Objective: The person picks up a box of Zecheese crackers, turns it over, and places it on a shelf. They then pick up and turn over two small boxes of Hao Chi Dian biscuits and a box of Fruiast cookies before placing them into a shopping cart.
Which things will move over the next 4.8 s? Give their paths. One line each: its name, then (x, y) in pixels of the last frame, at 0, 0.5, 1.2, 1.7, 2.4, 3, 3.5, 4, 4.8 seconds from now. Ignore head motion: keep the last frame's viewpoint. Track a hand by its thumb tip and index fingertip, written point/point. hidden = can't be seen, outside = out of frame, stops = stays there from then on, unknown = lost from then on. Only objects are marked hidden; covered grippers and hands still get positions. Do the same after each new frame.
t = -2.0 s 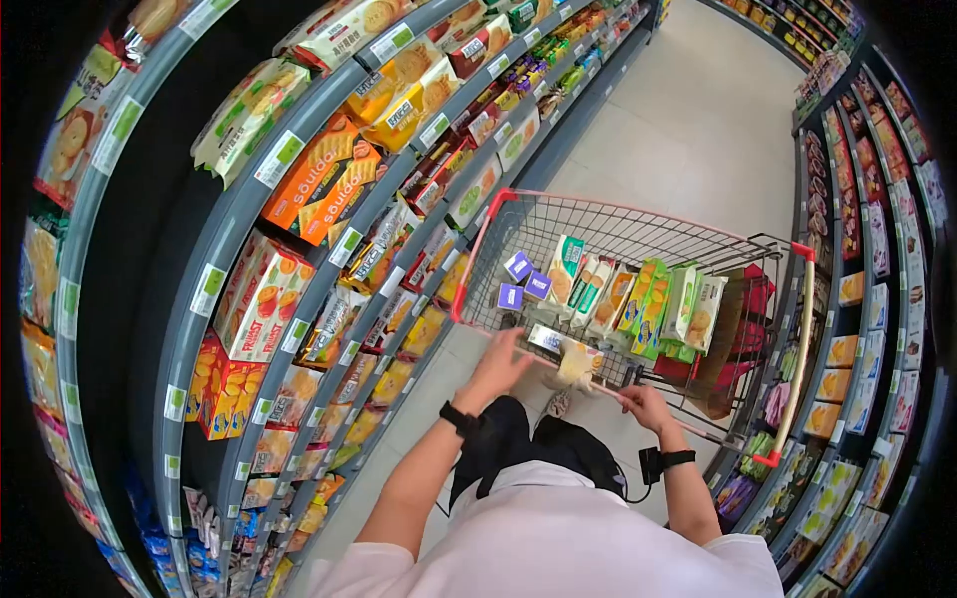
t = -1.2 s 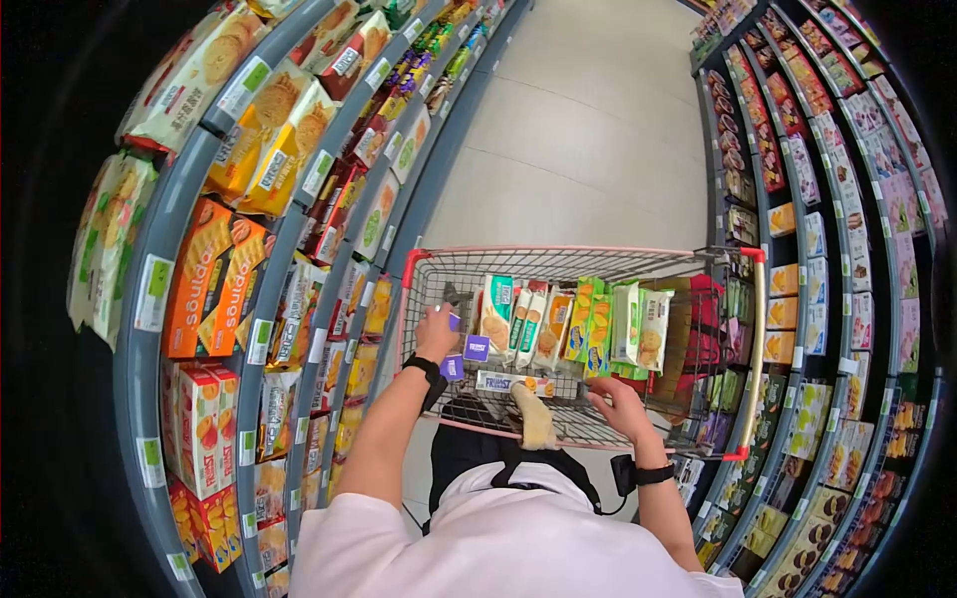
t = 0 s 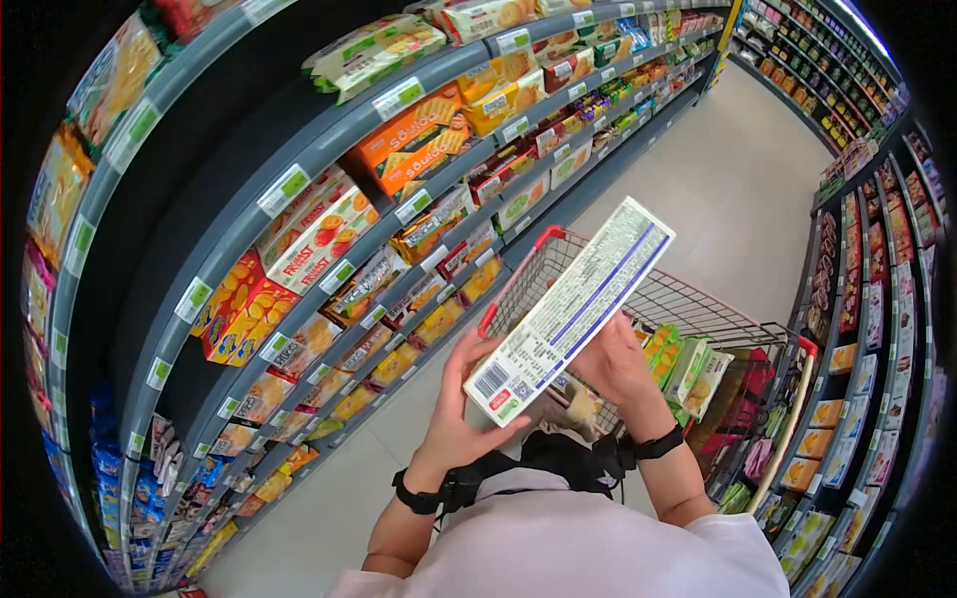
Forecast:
white and purple Fruiast blueberry cookie box: (570, 311) (124, 498) (108, 512) (90, 474) (94, 485) (114, 498) (105, 501) (107, 515) (91, 479)
left hand: (525, 425)/(465, 327) (224, 447)/(228, 397) (187, 510)/(183, 485) (189, 495)/(184, 467) (196, 503)/(190, 476) (208, 501)/(214, 472) (198, 506)/(194, 479) (221, 498)/(171, 493) (237, 474)/(186, 454)
right hand: (608, 319)/(571, 291) (286, 427)/(289, 436) (199, 403)/(212, 372) (204, 431)/(196, 362) (220, 440)/(205, 376) (240, 419)/(245, 372) (269, 430)/(238, 370) (293, 427)/(258, 374) (259, 460)/(210, 411)

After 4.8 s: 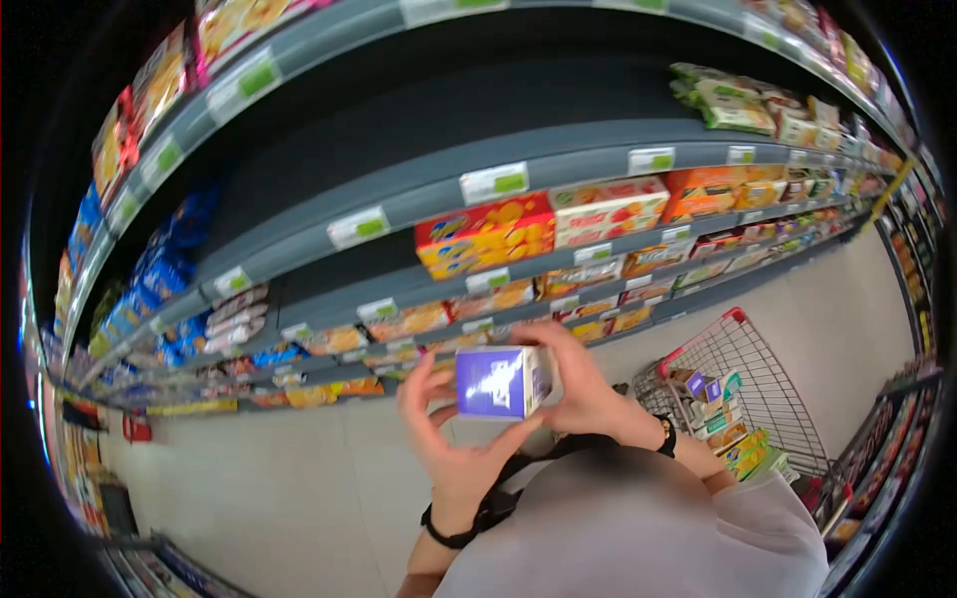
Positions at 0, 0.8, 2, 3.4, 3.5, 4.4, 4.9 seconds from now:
white and purple Fruiast blueberry cookie box: (504, 381) (516, 409) (421, 431) (528, 389) (527, 387) (519, 381) (521, 372)
left hand: (528, 417)/(427, 357) (552, 438)/(498, 370) (435, 480)/(369, 449) (507, 424)/(514, 418) (507, 421)/(513, 415) (501, 414)/(498, 399) (502, 429)/(405, 345)
right hand: (521, 404)/(521, 322) (530, 415)/(505, 350) (453, 434)/(418, 389) (566, 414)/(556, 406) (565, 411)/(556, 405) (551, 405)/(554, 348) (572, 399)/(594, 313)

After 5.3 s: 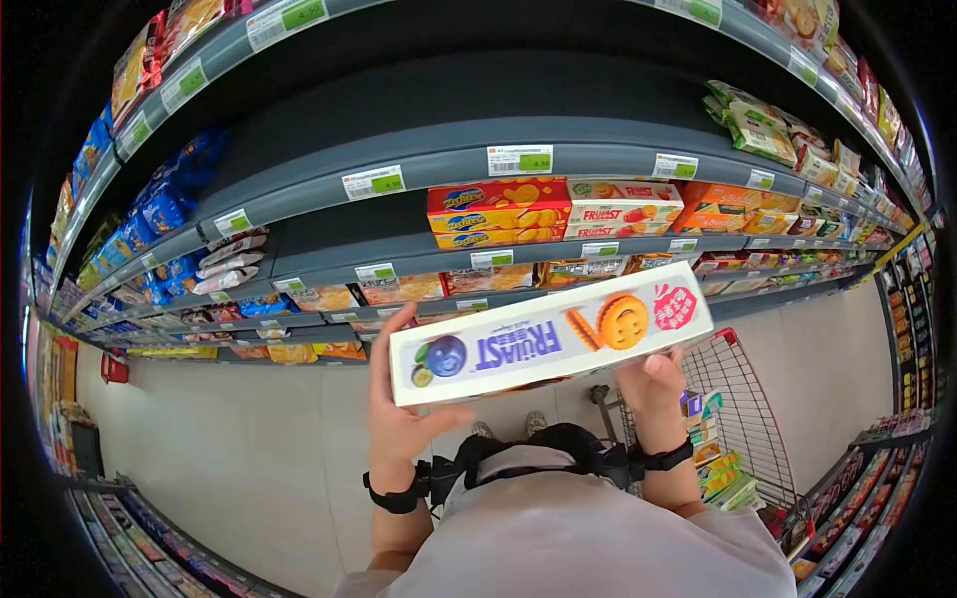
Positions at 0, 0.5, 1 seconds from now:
white and purple Fruiast blueberry cookie box: (550, 335) (532, 402) (554, 406)
left hand: (474, 429)/(401, 309) (545, 440)/(500, 361) (565, 443)/(535, 367)
right hand: (642, 363)/(638, 291) (576, 323)/(546, 330) (575, 327)/(551, 343)

